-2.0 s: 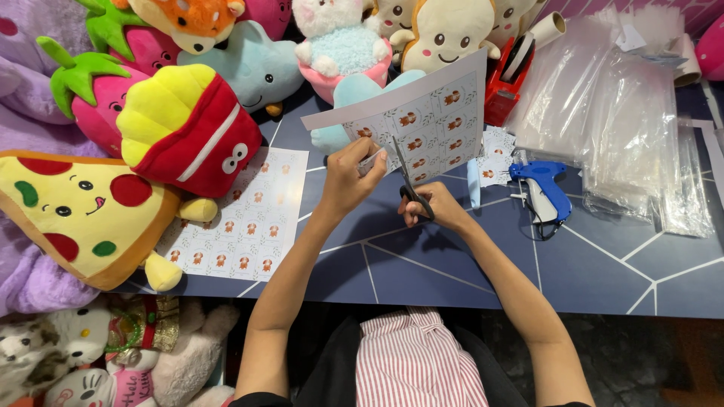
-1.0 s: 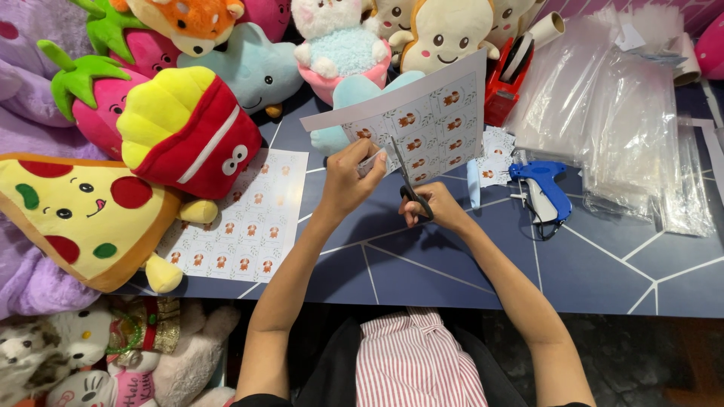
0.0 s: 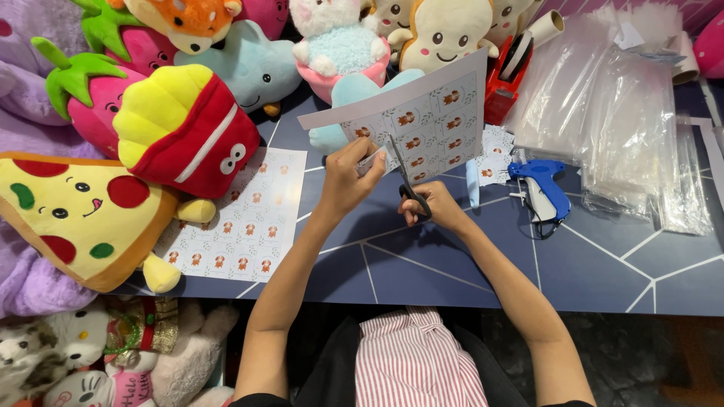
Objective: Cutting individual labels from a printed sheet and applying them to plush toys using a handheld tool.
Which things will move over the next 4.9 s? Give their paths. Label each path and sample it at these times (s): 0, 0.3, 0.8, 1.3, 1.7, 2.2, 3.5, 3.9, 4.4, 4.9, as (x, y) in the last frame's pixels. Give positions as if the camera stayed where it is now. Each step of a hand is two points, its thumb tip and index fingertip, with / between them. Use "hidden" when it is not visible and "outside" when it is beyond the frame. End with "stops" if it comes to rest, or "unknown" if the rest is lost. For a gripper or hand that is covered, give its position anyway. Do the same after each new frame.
printed label sheet with cut-out corner: (420, 122) (420, 122) (420, 123) (421, 123) (421, 124) (420, 123) (409, 138) (417, 148) stops
black-handled scissors: (407, 184) (407, 184) (407, 185) (407, 185) (406, 185) (406, 184) (442, 175) (477, 142) stops
small single dog label: hidden hidden hidden hidden hidden hidden (378, 157) (391, 179) (376, 204) (380, 207)
left hand: (383, 151)/(371, 166) (382, 150)/(372, 166) (382, 150)/(372, 165) (382, 150)/(372, 165) (383, 150)/(371, 165) (382, 149)/(371, 166) (376, 145)/(368, 156) (387, 183)/(390, 185) (375, 203)/(373, 196) (387, 170)/(384, 163)
right hand: (397, 204)/(402, 212) (397, 205)/(402, 213) (397, 204)/(402, 214) (396, 204)/(401, 214) (397, 204)/(402, 214) (397, 202)/(401, 213) (438, 189)/(441, 208) (475, 155)/(448, 178) (485, 149)/(452, 171) (487, 149)/(452, 171)

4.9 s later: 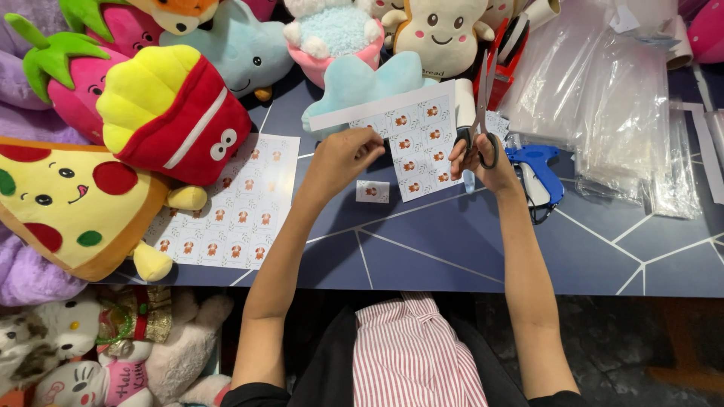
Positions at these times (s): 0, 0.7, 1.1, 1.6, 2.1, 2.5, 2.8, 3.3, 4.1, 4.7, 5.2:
printed label sheet with cut-out corner: (412, 131) (417, 139) (426, 121) (420, 44) (388, 40) (425, 23) (434, 48) (430, 54) (353, 44) (381, 37) (400, 67)
black-handled scissors: (478, 122) (476, 124) (537, 113) (515, 126) (431, 167) (420, 166) (421, 167) (417, 167) (496, 141) (522, 154) (556, 176)
left hand: (382, 152)/(379, 146) (365, 133)/(362, 131) (367, 131)/(367, 129) (356, 109)/(360, 98) (380, 107)/(372, 86) (409, 114)/(400, 89) (412, 135)/(406, 113) (409, 136)/(402, 116) (363, 117)/(351, 92) (368, 128)/(356, 93) (377, 150)/(372, 119)
right hand: (483, 131)/(448, 154) (468, 134)/(442, 145) (510, 114)/(498, 99) (477, 129)/(475, 113) (407, 176)/(413, 159) (405, 184)/(403, 172) (400, 180)/(404, 176) (394, 181)/(399, 178) (479, 147)/(478, 142) (523, 168)/(532, 169) (554, 191)/(566, 189)

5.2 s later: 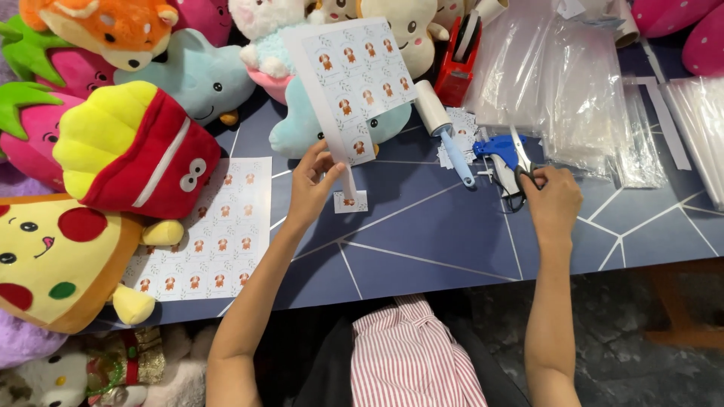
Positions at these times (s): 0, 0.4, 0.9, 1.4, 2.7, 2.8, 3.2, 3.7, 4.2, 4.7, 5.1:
printed label sheet with cut-out corner: (354, 81) (361, 99) (352, 94) (360, 105) (256, 215) (256, 216) (257, 221) (245, 213) (235, 201) (227, 193) (234, 191)
black-handled scissors: (524, 165) (552, 185) (534, 178) (535, 189) stops
left hand: (344, 164)/(334, 135) (343, 175)/(340, 151) (339, 173)/(335, 150) (328, 187)/(321, 156) (224, 248)/(207, 236) (223, 250)/(207, 232) (214, 253)/(212, 231) (222, 249)/(225, 227) (239, 222)/(213, 214) (229, 215)/(203, 209) (229, 216)/(205, 208)
right hand: (524, 180)/(535, 177) (553, 196)/(562, 201) (541, 176)/(543, 175) (421, 113)/(421, 93) (279, 177)/(254, 169) (271, 180)/(242, 171) (261, 217)/(246, 200) (254, 226)/(247, 199) (253, 224)/(244, 192) (244, 222)/(236, 190) (282, 209)/(265, 187)

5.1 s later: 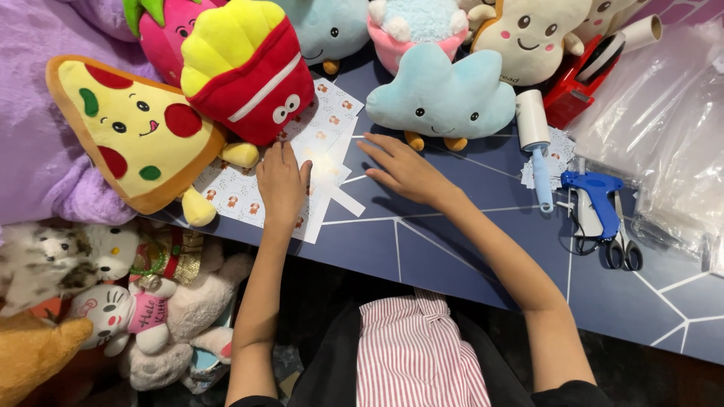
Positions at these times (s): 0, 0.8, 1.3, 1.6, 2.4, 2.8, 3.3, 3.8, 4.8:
small single dog label: (430, 184) (443, 180) (461, 172) (457, 166) (457, 166) (456, 167) (479, 140) (501, 79) (509, 82)
blue tagging gun: (595, 198) (595, 198) (595, 198) (595, 198) (604, 198) (644, 191) (592, 152) (576, 104) (532, 143)
left hand: (307, 160)/(288, 145) (429, 183)/(430, 176) (467, 168)/(463, 169) (459, 160)/(457, 157) (457, 160)/(453, 159) (457, 158)/(453, 160) (482, 127)/(484, 117) (501, 66)/(501, 62) (514, 73)/(515, 63)
right hand: (367, 170)/(356, 144) (444, 185)/(449, 174) (473, 166)/(479, 161) (518, 158)/(511, 157) (597, 207)/(620, 207) (638, 201)/(637, 192) (592, 161)/(572, 148) (549, 118)/(546, 97) (500, 143)/(497, 136)

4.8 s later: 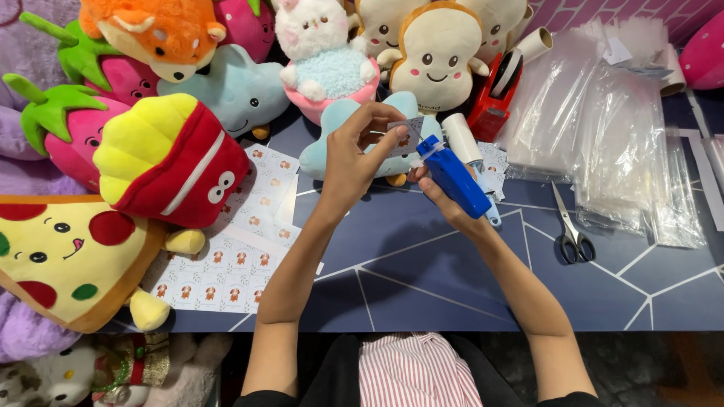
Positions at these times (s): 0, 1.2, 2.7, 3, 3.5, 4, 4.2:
small single dog label: (405, 136) (408, 130) (412, 120) (412, 120) (413, 121) (420, 130) (419, 131)
left hand: (406, 127)/(406, 118) (406, 126)/(408, 122) (406, 119)/(415, 124) (405, 118)/(414, 123) (401, 121)/(411, 124) (407, 129)/(420, 126) (414, 125)/(416, 113)
right hand: (421, 183)/(418, 176) (413, 173)/(413, 171) (417, 165)/(412, 177) (416, 163)/(412, 172) (415, 167)/(411, 175) (418, 158)/(416, 166) (418, 158)/(417, 169)

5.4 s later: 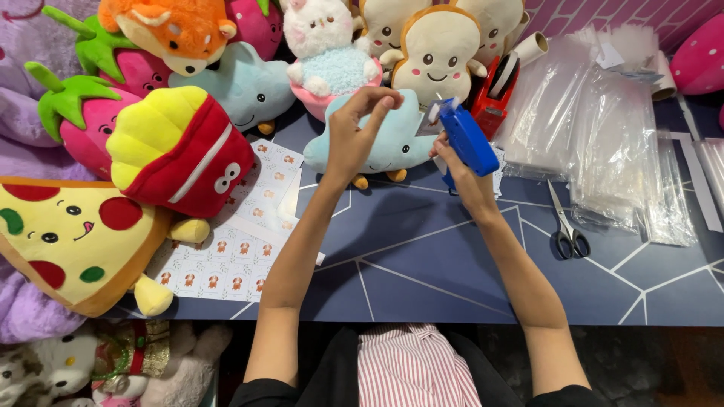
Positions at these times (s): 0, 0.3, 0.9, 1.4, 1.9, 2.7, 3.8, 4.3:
small single dog label: (434, 112) (495, 84) (459, 150) (444, 165) (440, 165) (440, 165) (442, 166) (417, 150)
blue tagging gun: (464, 138) (516, 122) (470, 176) (456, 195) (455, 192) (453, 192) (455, 193) (434, 177)
light blue cloud plush: (379, 138) (379, 138) (373, 138) (362, 137) (359, 138) (365, 140) stops
left hand: (392, 98)/(399, 95) (338, 94)/(340, 92) (341, 114)/(342, 98) (324, 117)/(328, 108) (318, 117)/(335, 94) (386, 105)/(377, 98) (394, 120)/(393, 118) (397, 120)/(396, 118)
right hand: (437, 139)/(434, 147) (484, 118)/(481, 123) (448, 171)/(448, 170) (441, 182)/(444, 182) (440, 181)/(442, 181) (440, 181)/(442, 180) (441, 181)/(443, 180) (419, 164)/(423, 166)

